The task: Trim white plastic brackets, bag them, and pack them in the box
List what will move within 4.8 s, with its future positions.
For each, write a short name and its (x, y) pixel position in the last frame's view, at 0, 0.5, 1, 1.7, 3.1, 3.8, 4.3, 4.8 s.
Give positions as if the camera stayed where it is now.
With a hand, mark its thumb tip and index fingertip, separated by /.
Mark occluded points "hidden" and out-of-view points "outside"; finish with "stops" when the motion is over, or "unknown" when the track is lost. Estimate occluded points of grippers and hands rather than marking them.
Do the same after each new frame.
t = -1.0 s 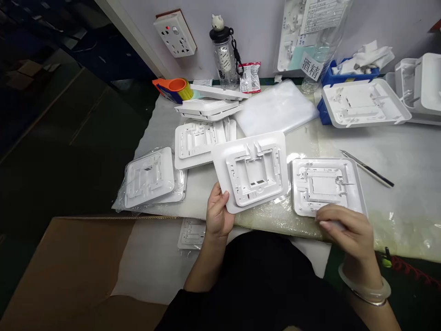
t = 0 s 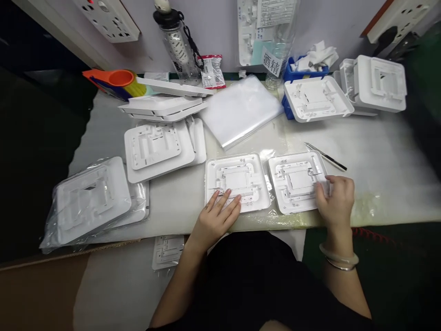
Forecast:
white plastic bracket: (298, 182) (290, 180) stops
small white wipe: hidden (327, 184) (302, 150) (289, 178) (308, 154) (320, 146) (302, 155) (319, 144)
left hand: (233, 212)/(245, 208) (233, 219)/(244, 214) (291, 215)/(308, 212) (288, 213)/(294, 197) (300, 212)/(301, 183) stops
right hand: (320, 184)/(325, 177) (320, 180)/(323, 170) (297, 157)/(301, 150) (295, 180)/(286, 182) (312, 156)/(306, 160) (323, 148)/(321, 149) (303, 157)/(300, 164) (316, 147)/(313, 149)

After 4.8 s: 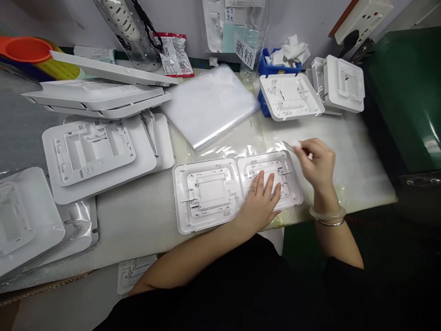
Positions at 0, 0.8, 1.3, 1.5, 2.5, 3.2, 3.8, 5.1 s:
small white wipe: (295, 145) (269, 157) (272, 154) (268, 156) (260, 159) (259, 160) (256, 158) (242, 162)
right hand: (292, 148)/(289, 150) (270, 159)/(270, 167) (276, 155)/(276, 161) (268, 157)/(268, 164) (263, 158)/(260, 161) (261, 157)/(258, 163) (257, 157)/(253, 159) (242, 163)/(241, 168)

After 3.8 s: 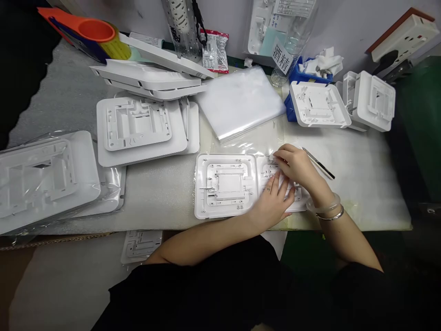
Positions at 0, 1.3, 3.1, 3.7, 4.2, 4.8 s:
small white wipe: (275, 158) (260, 159) hidden (275, 156) (271, 156) (271, 158)
right hand: (276, 157)/(271, 159) (260, 161)/(258, 166) unknown

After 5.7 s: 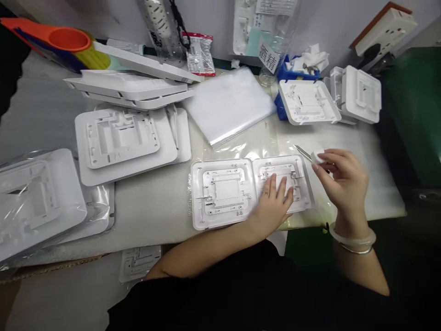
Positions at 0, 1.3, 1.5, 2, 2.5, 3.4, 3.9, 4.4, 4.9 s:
small white wipe: (317, 157) (267, 184) (274, 186) (295, 191) (261, 196) (310, 197) (290, 204) (299, 201) (317, 192)
left hand: (293, 216)/(293, 188) (275, 216)/(267, 177) (277, 214)/(266, 179) (279, 222)/(270, 182) (283, 186)/(294, 170) (288, 195)/(295, 170) stops
right hand: (315, 165)/(316, 157) (273, 184)/(268, 188) (271, 187)/(265, 192) (298, 195)/(297, 191) (269, 201)/(260, 204) (310, 204)/(305, 195) (297, 207)/(290, 206) (308, 207)/(302, 213) (322, 197)/(315, 191)

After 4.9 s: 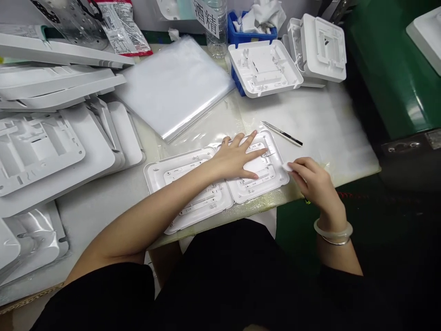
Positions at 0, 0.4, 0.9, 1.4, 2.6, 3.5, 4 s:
white plastic bracket: (188, 190) (188, 190) (188, 190) (188, 190) (188, 190) (196, 187) (201, 187)
small white wipe: (287, 167) (283, 176) (272, 159) (278, 159) (273, 170) (221, 196) (229, 187)
left hand: (259, 179)/(266, 151) (259, 179)/(268, 156) (259, 179)/(268, 157) (260, 180)/(269, 155) (262, 179)/(269, 154) (218, 226)/(208, 183) (215, 217)/(209, 183)
right hand: (292, 172)/(284, 166) (291, 178)/(284, 184) (277, 163)/(271, 162) (283, 163)/(277, 162) (275, 172)/(271, 171) (225, 198)/(222, 198) (233, 194)/(227, 192)

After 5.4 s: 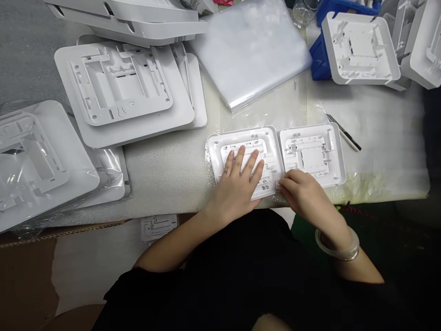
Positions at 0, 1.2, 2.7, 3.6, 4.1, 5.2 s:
small white wipe: (278, 185) (274, 187) (271, 183) (262, 193) (264, 192) (236, 200)
left hand: (264, 195)/(264, 163) (264, 196)/(265, 163) (260, 194)/(266, 165) (263, 194)/(262, 162) (263, 194)/(262, 162) (245, 205)/(249, 174)
right hand: (285, 185)/(282, 191) (281, 188)/(277, 193) (282, 188)/(283, 196) (269, 192)/(269, 201) (268, 190)/(267, 199) (245, 207)/(236, 210)

